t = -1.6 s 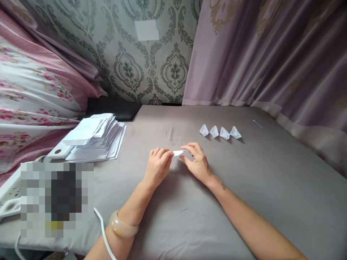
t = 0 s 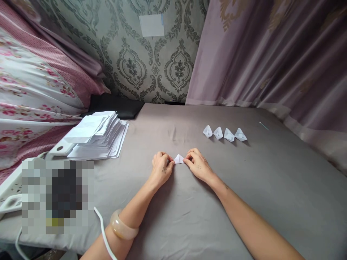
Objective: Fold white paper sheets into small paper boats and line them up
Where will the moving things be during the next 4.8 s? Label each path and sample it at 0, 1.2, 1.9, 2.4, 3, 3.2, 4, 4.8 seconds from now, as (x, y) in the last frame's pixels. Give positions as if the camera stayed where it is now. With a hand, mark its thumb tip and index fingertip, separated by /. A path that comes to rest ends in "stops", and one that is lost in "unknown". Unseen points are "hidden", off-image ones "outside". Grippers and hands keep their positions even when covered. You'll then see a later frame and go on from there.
white folded paper boat: (179, 160) (188, 154) (186, 152) (183, 149) (187, 150) (187, 153) (186, 159) (183, 157)
left hand: (172, 162)/(173, 163) (188, 157)/(185, 158) (186, 155)/(185, 154) (182, 151)/(181, 150) (186, 154)/(185, 152) (183, 150)/(188, 155) (186, 158)/(182, 158) (184, 153)/(183, 153)
right hand: (185, 160)/(187, 162) (189, 155)/(186, 157) (186, 157)/(184, 161) (186, 157)/(184, 146) (186, 153)/(184, 152) (188, 155)/(184, 156) (189, 158)/(187, 157) (185, 154)/(184, 152)

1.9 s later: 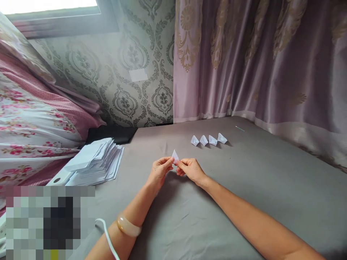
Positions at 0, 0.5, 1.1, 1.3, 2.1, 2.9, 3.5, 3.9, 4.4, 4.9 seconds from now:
white folded paper boat: (175, 157) (172, 156) (176, 156) (175, 158) (176, 164) (173, 162) (171, 161) (177, 167) stops
left hand: (175, 158)/(175, 159) (171, 157)/(171, 158) (175, 158)/(175, 158) (171, 155)/(177, 160) (176, 162)/(173, 164) (173, 158)/(173, 159) (170, 158)/(169, 161) (177, 168)/(174, 169) (179, 174)/(177, 170) (178, 172)/(177, 173)
right hand: (175, 160)/(175, 167) (176, 162)/(173, 153) (175, 158)/(174, 159) (176, 159)/(174, 161) (178, 162)/(177, 163) (174, 159)/(174, 159) (174, 157)/(172, 163) (178, 162)/(176, 168) (177, 163)/(176, 165) (186, 171)/(178, 172)

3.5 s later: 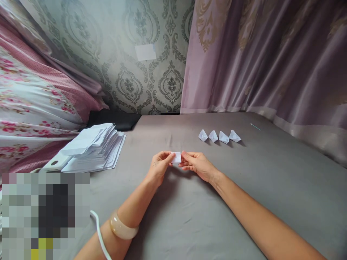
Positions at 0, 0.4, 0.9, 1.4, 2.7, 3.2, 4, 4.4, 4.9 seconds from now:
white folded paper boat: (177, 157) (183, 164) (184, 165) (183, 166) (182, 165) (182, 166) (185, 167) (183, 163) (184, 158)
left hand: (176, 154)/(175, 156) (184, 166)/(180, 166) (184, 172)/(183, 168) (183, 170)/(182, 170) (178, 164)/(177, 167) (178, 164)/(177, 166) (185, 162)/(184, 163) (183, 158)/(179, 165) (184, 161)/(180, 161)
right hand: (181, 153)/(178, 159) (184, 159)/(182, 165) (183, 159)/(181, 161) (192, 169)/(183, 169) (186, 163)/(188, 169) (186, 164)/(188, 168) (186, 162)/(187, 163) (186, 159)/(184, 163) (184, 162)/(183, 158)

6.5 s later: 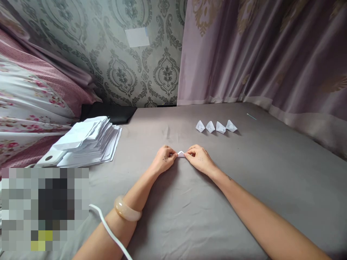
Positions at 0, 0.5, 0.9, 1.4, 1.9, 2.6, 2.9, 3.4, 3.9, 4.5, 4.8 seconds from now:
left hand: (177, 154)/(177, 157) (178, 154)/(176, 157) (178, 154)/(178, 154) (184, 151)/(180, 157) (183, 151)/(174, 160) (182, 151)/(179, 158) (183, 155)/(183, 154) (177, 158)/(180, 157) (178, 159)/(181, 159) stops

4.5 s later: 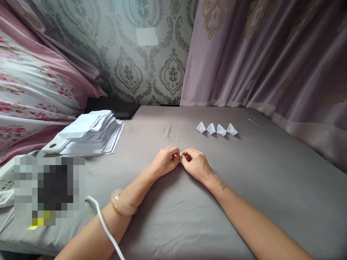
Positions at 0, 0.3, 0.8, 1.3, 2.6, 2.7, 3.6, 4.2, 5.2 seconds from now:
left hand: (177, 158)/(179, 159) (175, 158)/(175, 158) (170, 156)/(178, 156) (170, 158)/(178, 158) (175, 153)/(176, 146) (174, 153)/(176, 145) (177, 150)/(178, 152) (172, 147)/(174, 146) (174, 155)/(178, 157)
right hand: (184, 157)/(181, 157) (188, 157)/(185, 156) (193, 157)/(183, 154) (187, 159)/(182, 157) (184, 160)/(182, 157) (184, 160)/(182, 153) (180, 152)/(178, 159) (178, 160)/(174, 160) (186, 155)/(186, 161)

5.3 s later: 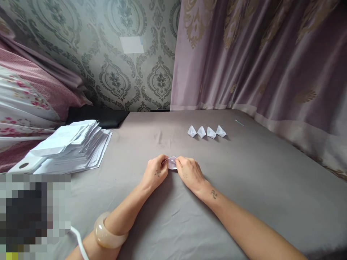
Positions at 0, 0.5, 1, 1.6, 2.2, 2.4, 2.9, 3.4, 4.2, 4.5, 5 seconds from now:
white folded paper boat: (172, 163) (171, 160) (168, 159) (165, 158) (164, 160) (165, 158) (166, 160) (166, 160) (236, 129) (233, 129) (231, 130)
left hand: (166, 161)/(171, 163) (164, 159)/(168, 161) (163, 160)/(166, 156) (163, 157)/(166, 156) (162, 151)/(165, 155) (163, 150)/(165, 155) (165, 152)/(167, 158) (166, 152)/(166, 158) (170, 152)/(169, 158) stops
right hand: (178, 160)/(178, 166) (180, 159)/(176, 159) (176, 163)/(173, 161) (172, 166)/(169, 167) (169, 170)/(168, 172) (171, 167)/(169, 166) (170, 169)/(164, 164) (171, 167)/(170, 169) (241, 135)/(236, 132) (237, 133)/(232, 132) (243, 136)/(241, 131)

